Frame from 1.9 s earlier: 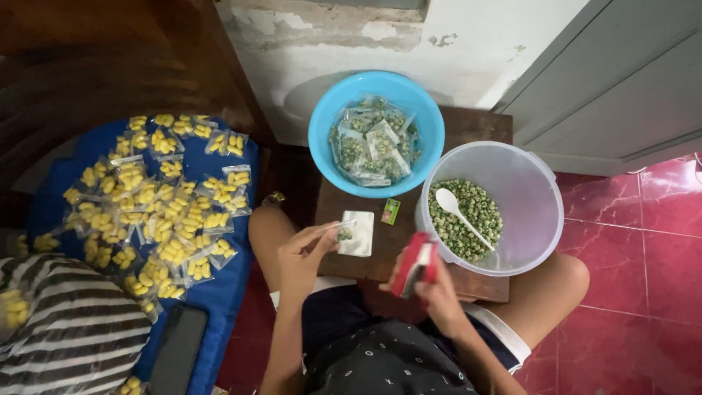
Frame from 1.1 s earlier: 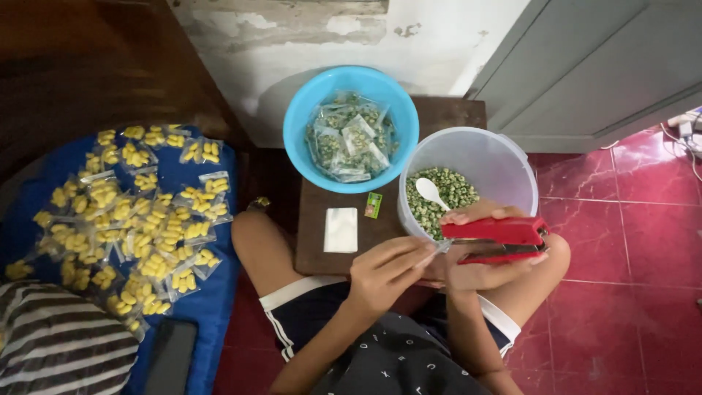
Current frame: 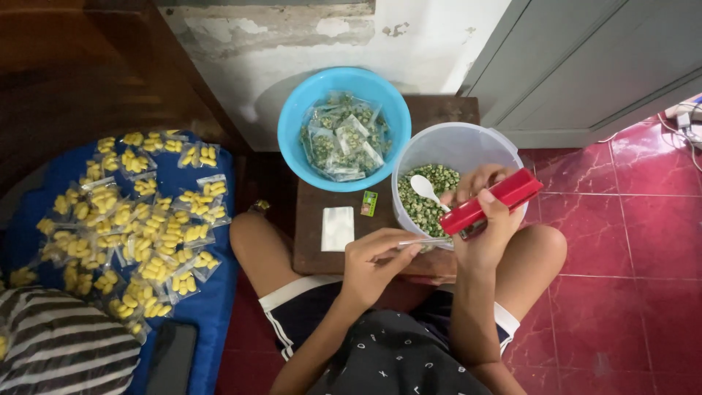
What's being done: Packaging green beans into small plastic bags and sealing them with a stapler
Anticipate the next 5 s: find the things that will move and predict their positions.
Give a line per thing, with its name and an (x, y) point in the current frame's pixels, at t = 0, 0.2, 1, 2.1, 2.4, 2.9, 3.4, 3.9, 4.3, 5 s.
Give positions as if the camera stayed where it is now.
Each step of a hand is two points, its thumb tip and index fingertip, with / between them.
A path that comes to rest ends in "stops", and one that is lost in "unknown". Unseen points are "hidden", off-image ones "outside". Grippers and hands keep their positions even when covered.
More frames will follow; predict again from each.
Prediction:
red stapler: (490, 203) (486, 207) (490, 214) (503, 240) (512, 239) (536, 243) (497, 245) (495, 253) (490, 259) (487, 254)
small plastic bag of green beans: (424, 245) (425, 247) (421, 235) (444, 256) (442, 258) (426, 243) (420, 230) (423, 230) (429, 236) (430, 241)
left hand: (420, 247)/(421, 238) (418, 248)/(421, 239) (417, 239)/(417, 231) (447, 266)/(447, 257) (433, 268)/(431, 230) (428, 256)/(434, 247) (434, 249)/(434, 235) (438, 254)/(434, 245) (443, 260)/(433, 253) (438, 259)/(428, 258)
right hand: (483, 189)/(498, 175) (492, 188)/(491, 181) (537, 202)/(498, 170) (562, 242)/(482, 242) (568, 236)/(492, 244) (601, 261)/(538, 230) (554, 248)/(493, 233) (552, 259)/(492, 247) (543, 269)/(487, 257) (537, 260)/(484, 254)

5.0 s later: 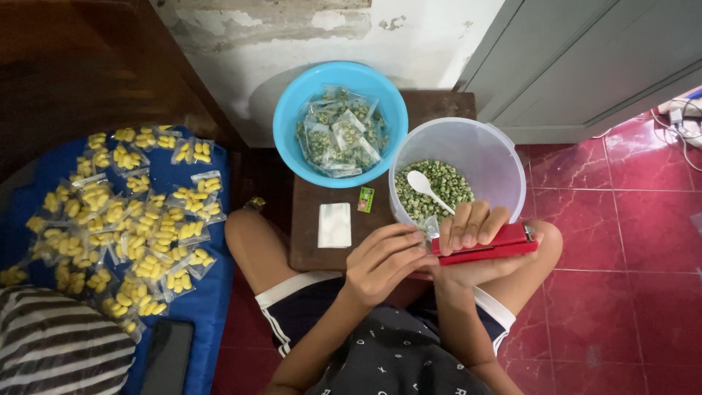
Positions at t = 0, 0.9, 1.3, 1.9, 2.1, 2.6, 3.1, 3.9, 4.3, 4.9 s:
red stapler: (486, 245) (477, 268) (476, 274) (469, 262) (471, 260) (458, 270) (464, 266) (367, 246) (372, 247) (389, 252)
small plastic bag of green beans: (429, 232) (405, 256) (405, 258) (398, 259) (401, 260) (390, 255) (365, 239) (343, 225) (355, 223) (411, 247)
left hand: (438, 250)/(427, 249) (426, 290)/(431, 226) (434, 288)/(436, 235) (416, 283)/(416, 234) (414, 279)/(415, 232) (400, 283)/(405, 232) (382, 255)/(371, 212) (359, 232)/(344, 204) (372, 227)/(358, 221) (423, 259)/(409, 241)
right hand: (536, 251)/(483, 245) (516, 256)/(451, 287) (502, 256)/(446, 292) (502, 246)/(442, 277) (499, 240)/(444, 274) (488, 252)/(428, 284) (521, 262)/(443, 272) (359, 252)/(365, 229) (356, 252)/(356, 230) (439, 252)/(436, 242)

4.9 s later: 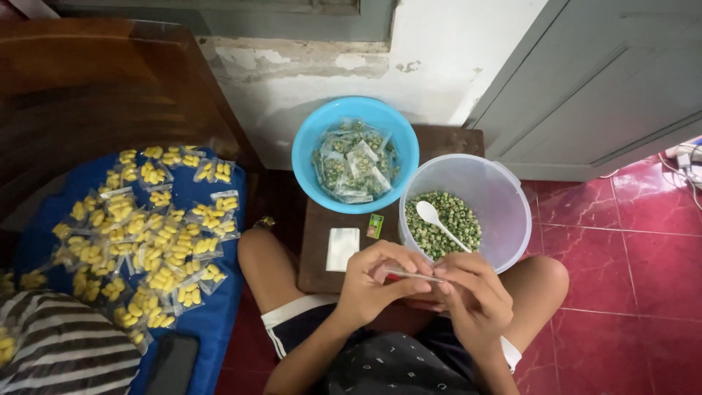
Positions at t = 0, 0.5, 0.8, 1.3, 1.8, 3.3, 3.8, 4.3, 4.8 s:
small plastic bag of green beans: (415, 275) (424, 276) (446, 287) (455, 311) (439, 293) (432, 292) (449, 295) stops
left hand: (426, 288)/(413, 270) (432, 288)/(427, 276) (435, 295)/(434, 288) (443, 322)/(443, 312) (434, 297)/(433, 287) (433, 283)/(430, 240) (435, 310)/(436, 300) (435, 306)/(431, 298) (431, 304)/(441, 299)
right hand: (442, 282)/(439, 272) (450, 277)/(446, 269) (450, 288)/(456, 277) (456, 317)/(465, 302) (463, 296)/(455, 287) (440, 282)/(443, 283) (451, 313)/(469, 288) (447, 306)/(450, 300) (447, 303)/(458, 296)

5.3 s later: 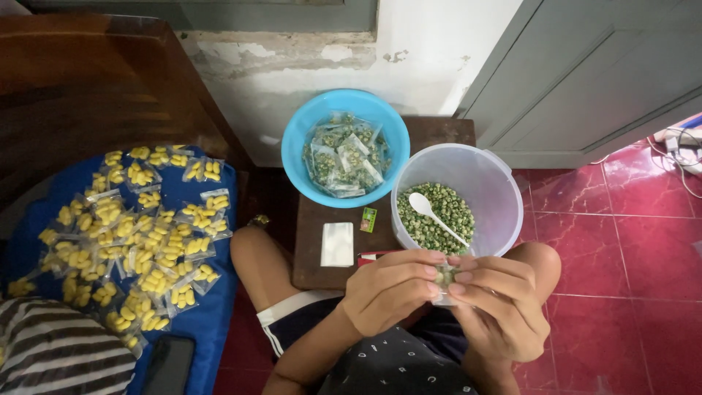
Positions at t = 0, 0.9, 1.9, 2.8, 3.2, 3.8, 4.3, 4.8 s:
small plastic bag of green beans: (444, 282) (443, 280) (439, 286) (438, 287) (445, 287) (452, 290) stops
left hand: (434, 291)/(437, 281) (436, 279)/(436, 279) (419, 283)/(432, 283) (420, 283)/(434, 286) (440, 292)/(438, 290) (444, 291)/(443, 283) (438, 306)/(445, 294) (437, 305)/(445, 292)
right hand: (447, 290)/(459, 285) (442, 279)/(458, 281) (436, 285)/(449, 282) (437, 288)/(449, 286) (443, 291)/(458, 287) (456, 291)/(463, 286) (453, 301)/(468, 298) (450, 297)/(466, 291)

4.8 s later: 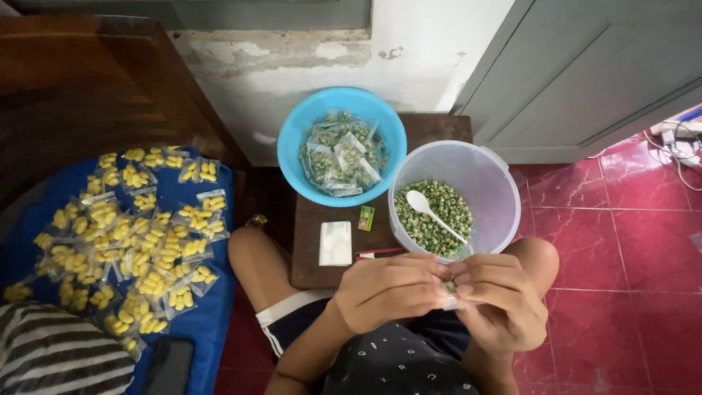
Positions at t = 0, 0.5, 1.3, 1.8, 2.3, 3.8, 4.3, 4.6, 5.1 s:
small plastic bag of green beans: (450, 290) (446, 287) (450, 297) (451, 307) (445, 305) (440, 296) (442, 298) (443, 297) (441, 288)
left hand: (436, 302)/(443, 289) (438, 294)/(444, 285) (435, 308)/(445, 297) (436, 318)/(447, 307) (434, 312)/(440, 308) (409, 300)/(416, 294) (412, 302)/(418, 293) (410, 300)/(418, 291) (432, 296)/(438, 287)
right hand: (449, 293)/(465, 287) (448, 290)/(463, 286) (452, 303)/(464, 299) (450, 314)/(464, 308) (453, 326)/(461, 310) (470, 320)/(487, 314) (479, 321)/(495, 327) (471, 315)/(503, 316) (441, 291)/(452, 293)

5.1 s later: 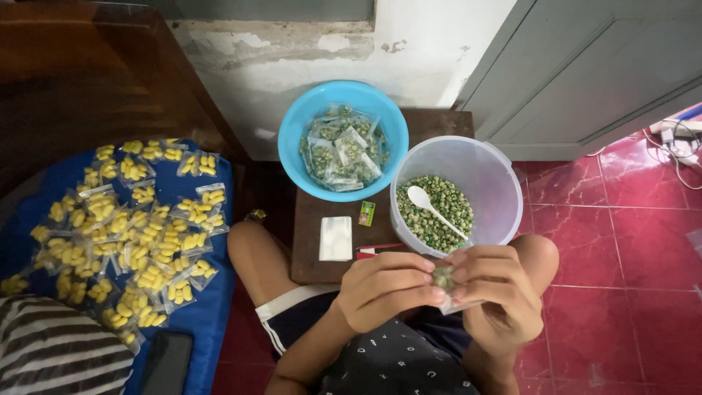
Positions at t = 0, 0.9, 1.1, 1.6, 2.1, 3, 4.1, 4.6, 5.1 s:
small plastic bag of green beans: (445, 285) (419, 218) (386, 203) (347, 185) (339, 141) (357, 136) stops
empty small clear plastic bag: hidden hidden hidden hidden (337, 235) (337, 235) (347, 240) (423, 252) (419, 247)
left hand: (436, 293)/(442, 284) (406, 225)/(396, 206) (378, 209)/(369, 193) (359, 190)/(339, 182) (346, 142)/(330, 130) (350, 243)/(350, 234) (356, 258)/(362, 255) (433, 272)/(431, 266) (407, 245)/(408, 241)
right hand: (444, 288)/(455, 290) (430, 239)/(459, 197) (414, 244)/(431, 211) (411, 240)/(424, 226) (412, 237)/(425, 226) (413, 232)/(428, 225) (450, 249)/(440, 235) (437, 248)/(438, 244) (443, 238)/(427, 237)

